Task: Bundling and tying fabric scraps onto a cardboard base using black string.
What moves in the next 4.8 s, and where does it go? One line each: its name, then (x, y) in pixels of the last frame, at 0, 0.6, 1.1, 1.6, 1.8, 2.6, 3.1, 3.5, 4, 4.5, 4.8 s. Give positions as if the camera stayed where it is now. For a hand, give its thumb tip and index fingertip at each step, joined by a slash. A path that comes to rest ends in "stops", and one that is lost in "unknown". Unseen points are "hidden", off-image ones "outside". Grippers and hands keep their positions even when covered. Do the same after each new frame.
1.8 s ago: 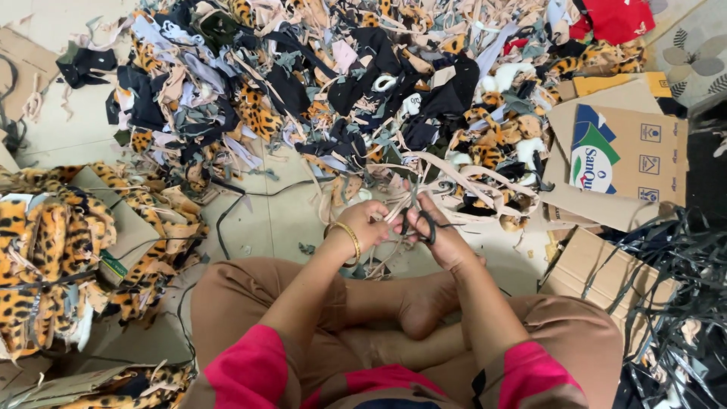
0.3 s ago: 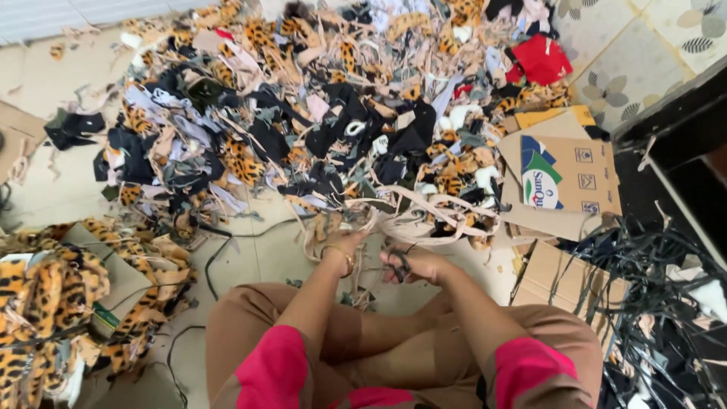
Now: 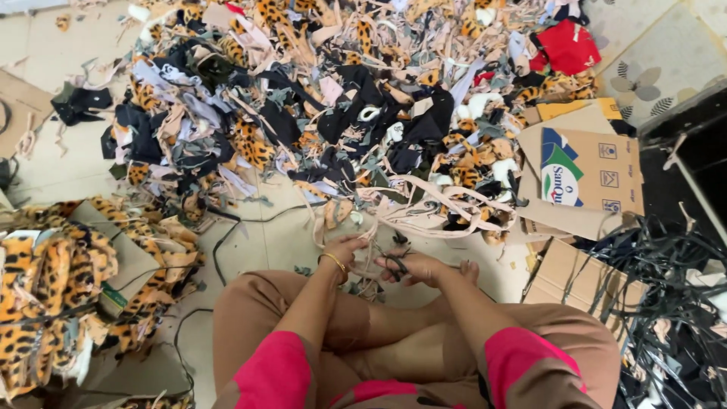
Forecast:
black-handled scissors: (393, 264) (394, 263) (391, 264) (392, 265) (399, 257) (393, 240) (400, 256) (393, 257) (386, 264) stops
left hand: (365, 239)/(364, 236) (367, 244)/(365, 248) (371, 250)/(369, 252) (371, 254)/(369, 258) (366, 243)/(364, 246) (373, 244)/(377, 245) (362, 236)/(362, 236) (368, 242)/(367, 241) (363, 244)/(361, 246) (365, 251)/(363, 256) (364, 250)/(362, 255)
right hand: (378, 260)/(381, 267) (381, 270)/(376, 265) (377, 273)/(378, 269) (379, 278)/(379, 271) (384, 264)/(388, 254) (386, 252)/(391, 228) (385, 262)/(386, 257) (379, 260)/(383, 261) (374, 269)/(375, 262) (368, 271)/(376, 266) (368, 266)/(376, 264)

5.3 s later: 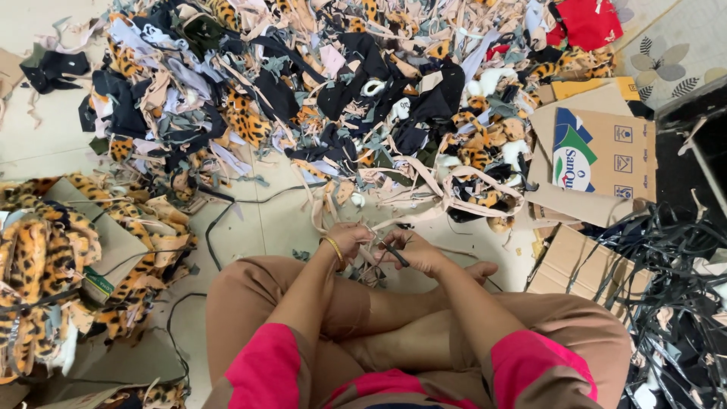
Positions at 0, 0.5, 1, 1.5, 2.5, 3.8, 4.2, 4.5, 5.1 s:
black-handled scissors: (391, 250) (395, 252) (395, 254) (419, 222) (431, 203) (412, 241) (402, 248) (398, 249) (395, 253)
long looped beige fabric strips: (437, 199) (439, 199) (440, 199) (439, 195) (424, 196) (422, 184) (413, 191) stops
left hand: (371, 232)/(369, 236) (372, 235)/(369, 238) (374, 240)/(372, 239) (349, 208)/(347, 209) (389, 238)/(392, 238) (375, 221)/(373, 217) (375, 229)/(373, 223) (375, 233)/(375, 232) (372, 236)/(368, 240)
right hand: (376, 256)/(382, 248) (379, 257)/(385, 251) (380, 263)/(384, 250) (401, 227)/(410, 211) (433, 196)/(423, 201) (394, 229)/(394, 223) (389, 252)/(388, 251) (386, 257)/(383, 250) (378, 261)/(386, 254)

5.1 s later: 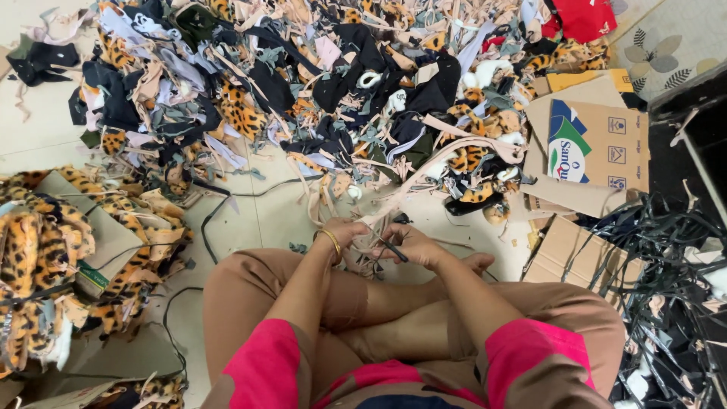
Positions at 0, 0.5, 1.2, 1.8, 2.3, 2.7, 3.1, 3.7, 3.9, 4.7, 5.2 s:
black-handled scissors: (391, 247) (393, 247) (392, 249) (393, 247) (394, 246) (408, 224) (408, 227) (393, 237) (390, 238) (428, 195) (395, 228)
long looped beige fabric strips: (409, 185) (410, 186) (410, 185) (412, 184) (411, 184) (412, 185) (411, 182) (416, 191) (413, 199) (388, 161) (377, 171)
left hand: (367, 230)/(364, 233) (367, 229)/(365, 233) (370, 237)/(367, 236) (368, 231)/(368, 231) (370, 232)/(371, 234) (342, 201)/(333, 191) (366, 232)/(364, 229) (347, 198)/(378, 214) (366, 212)/(371, 213) (358, 165)/(361, 156) (357, 158)/(361, 132)
right hand: (374, 255)/(382, 248) (376, 253)/(383, 245) (378, 257)/(384, 248) (375, 254)/(386, 248) (377, 256)/(387, 249) (392, 223)/(402, 210) (393, 224)/(402, 220) (375, 245)/(368, 229) (379, 248)/(373, 231) (412, 201)/(430, 170) (379, 229)/(378, 208)

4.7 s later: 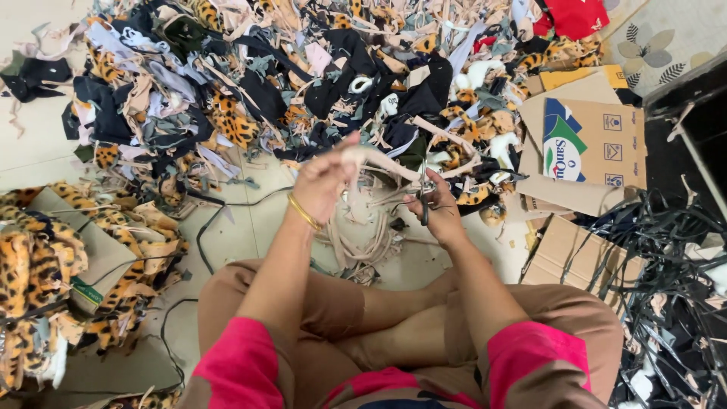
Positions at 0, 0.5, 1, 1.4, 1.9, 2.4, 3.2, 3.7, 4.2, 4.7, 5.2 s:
black-handled scissors: (425, 195) (393, 230) (390, 230) (418, 193) (392, 219) (402, 212) hidden hidden hidden hidden hidden
long looped beige fabric strips: (384, 162) (373, 174) (363, 211) (366, 135) (346, 122) stops
bunch of thin beige fabric strips: (358, 239) (358, 239) (358, 239) (358, 239) (372, 224) (376, 223) (367, 244) (384, 211) (400, 158) (405, 149) (405, 149)
short beige fabric scrap: hidden hidden hidden hidden hidden hidden hidden hidden (381, 216) (391, 227) (391, 226)
left hand: (353, 168)/(356, 159) (352, 162)/(356, 135) (360, 191)/(363, 193) (340, 127)/(334, 125) (390, 211)/(385, 199) (381, 212)/(374, 202) (361, 256)/(364, 240) (385, 254)/(359, 207) (369, 260)/(366, 238) (369, 241)/(370, 235) (372, 238)/(370, 230)
right hand: (409, 202)/(426, 171) (377, 230)/(376, 209) (372, 233)/(364, 217) (422, 178)/(412, 182) (387, 228)/(403, 207) (397, 228)/(404, 204) (365, 263)/(369, 218) (395, 204)/(401, 197) (422, 181)/(425, 165) (449, 207)/(461, 191) (503, 212)/(514, 217)

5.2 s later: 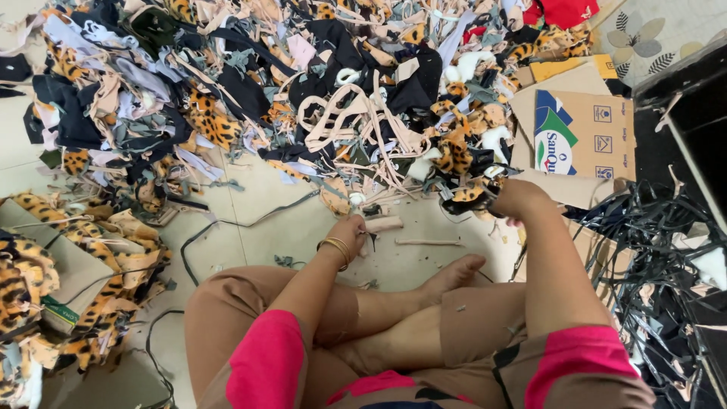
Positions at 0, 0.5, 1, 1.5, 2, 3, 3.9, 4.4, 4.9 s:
short beige fabric scrap: (383, 224) (377, 185) hidden hidden hidden hidden hidden hidden hidden
long black string: hidden hidden hidden hidden hidden (468, 187) (404, 232) (386, 220) (330, 229)
left hand: (363, 236)/(361, 229) (378, 186)/(375, 176) (371, 230)/(374, 209) (444, 229)/(452, 194) (520, 246)/(538, 205) (420, 191)/(411, 197) (413, 246)/(414, 216) (423, 264)/(436, 238) (424, 266)/(435, 234)
right hand: (496, 207)/(506, 212) (429, 252)/(420, 252) (404, 232)/(384, 203) (472, 214)/(473, 202) (552, 244)/(563, 225) (572, 173)/(566, 176) (520, 212)/(528, 228) (581, 229)/(598, 233) (606, 177)/(625, 152)

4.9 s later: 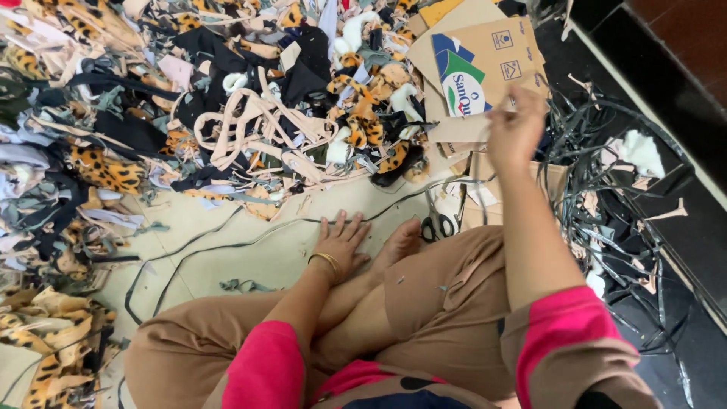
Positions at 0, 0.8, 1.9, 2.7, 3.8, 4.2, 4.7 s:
black string: (482, 170) (315, 194) (301, 253) (318, 269) (315, 240) (322, 234) (317, 228)
left hand: (367, 258)/(368, 223) (287, 203)/(317, 197) (301, 242)/(309, 247) (327, 276)/(317, 280) (333, 258)/(327, 266) (328, 241)/(322, 257) (329, 242)/(321, 226)
right hand: (499, 114)/(507, 84) (322, 212)/(324, 184) (346, 307)/(349, 298) (337, 394)/(345, 401) (296, 185)/(285, 155) (392, 150)/(390, 138) (442, 139)/(451, 129)

